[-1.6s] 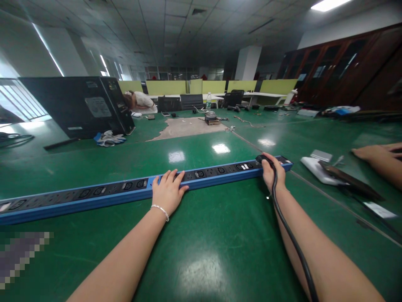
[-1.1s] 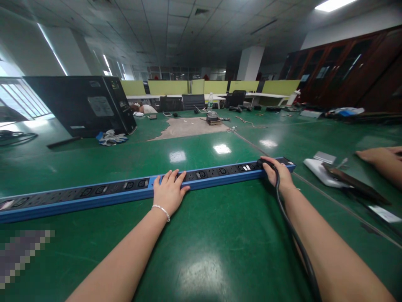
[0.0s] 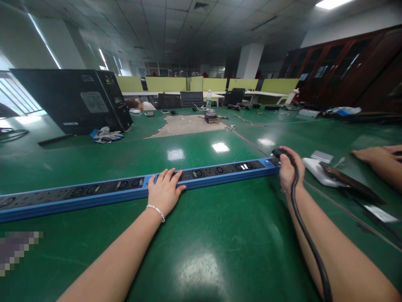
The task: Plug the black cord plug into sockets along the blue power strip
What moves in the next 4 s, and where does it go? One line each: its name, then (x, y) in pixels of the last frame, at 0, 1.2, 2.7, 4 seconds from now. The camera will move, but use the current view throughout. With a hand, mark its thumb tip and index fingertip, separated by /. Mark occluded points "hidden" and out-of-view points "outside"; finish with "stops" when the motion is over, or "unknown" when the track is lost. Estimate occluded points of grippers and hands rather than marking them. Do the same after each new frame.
black power cord plug: hidden (270, 162) (259, 163) (235, 163)

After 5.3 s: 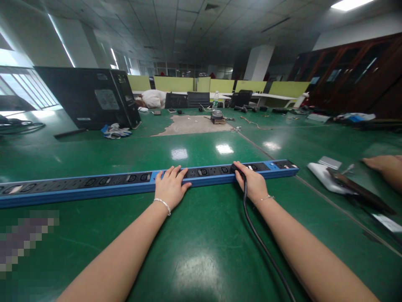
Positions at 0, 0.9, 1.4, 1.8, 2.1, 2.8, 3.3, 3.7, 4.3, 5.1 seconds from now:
black power cord plug: (236, 168) (193, 170) (194, 168) (195, 167) (192, 169) (191, 173) (193, 170) (196, 166) (196, 166) (151, 172)
left hand: (189, 182)/(187, 170) (190, 183)/(186, 170) (190, 183)/(187, 170) (190, 183)/(187, 170) (190, 183)/(187, 170) (189, 183)/(186, 168) (192, 169)/(193, 168) (198, 168)/(197, 168) (196, 169)/(194, 168) (152, 168)/(148, 170)
right hand: (237, 172)/(233, 163) (195, 171)/(192, 163) (195, 168)/(194, 161) (195, 167)/(195, 160) (191, 168)/(190, 161) (194, 176)/(191, 167) (205, 177)/(202, 168) (201, 179)/(201, 168) (199, 180)/(201, 167) (197, 181)/(201, 167)

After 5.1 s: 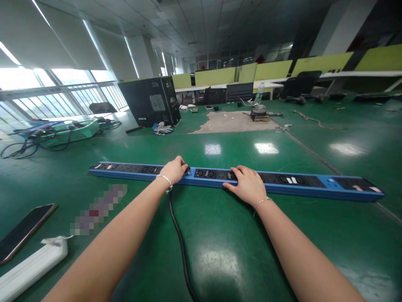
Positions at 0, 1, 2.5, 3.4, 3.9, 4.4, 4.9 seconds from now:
black power cord plug: (185, 169) (189, 170) (183, 154) (159, 168) (160, 169) (159, 169) (170, 159)
left hand: (186, 165)/(183, 166) (193, 169)/(191, 167) (182, 152)/(176, 154) (163, 167)/(159, 167) (163, 166)/(158, 167) (163, 167)/(158, 168) (170, 155)/(166, 159)
right hand: (225, 183)/(232, 170) (220, 183)/(226, 169) stops

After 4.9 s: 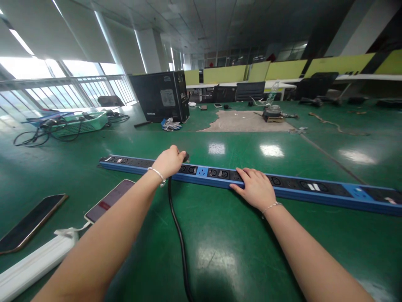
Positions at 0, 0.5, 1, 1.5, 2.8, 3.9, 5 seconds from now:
black power cord plug: (183, 156) (199, 166) (199, 167) (202, 168) (199, 168) (199, 167) (234, 171)
left hand: (184, 151)/(179, 156) (201, 163)/(195, 165) (203, 164)/(197, 164) (205, 167)/(199, 166) (204, 167)/(197, 174) (204, 169)/(197, 173) (239, 169)/(231, 178)
right hand: (232, 184)/(237, 169) (231, 184)/(237, 169) (231, 184)/(237, 169) (231, 184)/(237, 170) (239, 187)/(248, 171) stops

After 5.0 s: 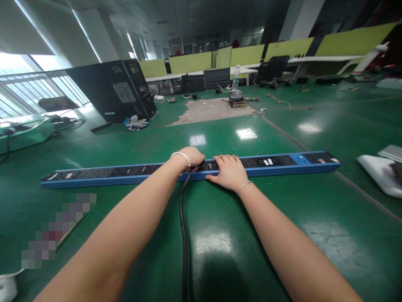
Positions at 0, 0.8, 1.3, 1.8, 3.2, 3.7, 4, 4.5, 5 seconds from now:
black power cord plug: (200, 162) (207, 164) (201, 167) (203, 166) (255, 159) (257, 158) (253, 161) stops
left hand: (203, 159)/(198, 170) (207, 166)/(205, 164) (195, 159)/(191, 157) (195, 174)/(191, 160) stops
right hand: (207, 177)/(214, 158) (209, 173)/(209, 159) (200, 163)/(205, 163) (202, 167)/(206, 162) (256, 154)/(258, 156) (254, 155)/(258, 157) (250, 158)/(256, 159) (249, 158)/(255, 159) (251, 156)/(258, 158)

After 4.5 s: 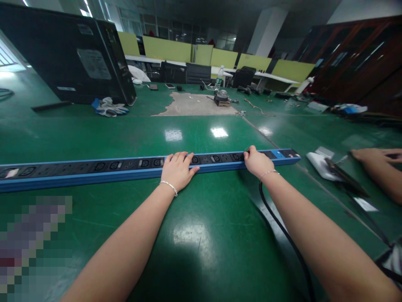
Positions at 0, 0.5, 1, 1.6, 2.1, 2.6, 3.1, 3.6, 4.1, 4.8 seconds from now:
black power cord plug: (247, 154) (248, 155) (281, 151) (276, 152) (274, 154) (273, 155) (274, 155) (276, 155) (285, 152) (282, 153)
right hand: (245, 153)/(248, 154) (248, 151)/(251, 153) (280, 147)/(280, 153) (274, 150)/(277, 151) (271, 151)/(274, 153) (271, 152)/(274, 154) (271, 152)/(273, 154) (272, 151)/(273, 154) (287, 148)/(286, 152) (281, 151)/(281, 153)

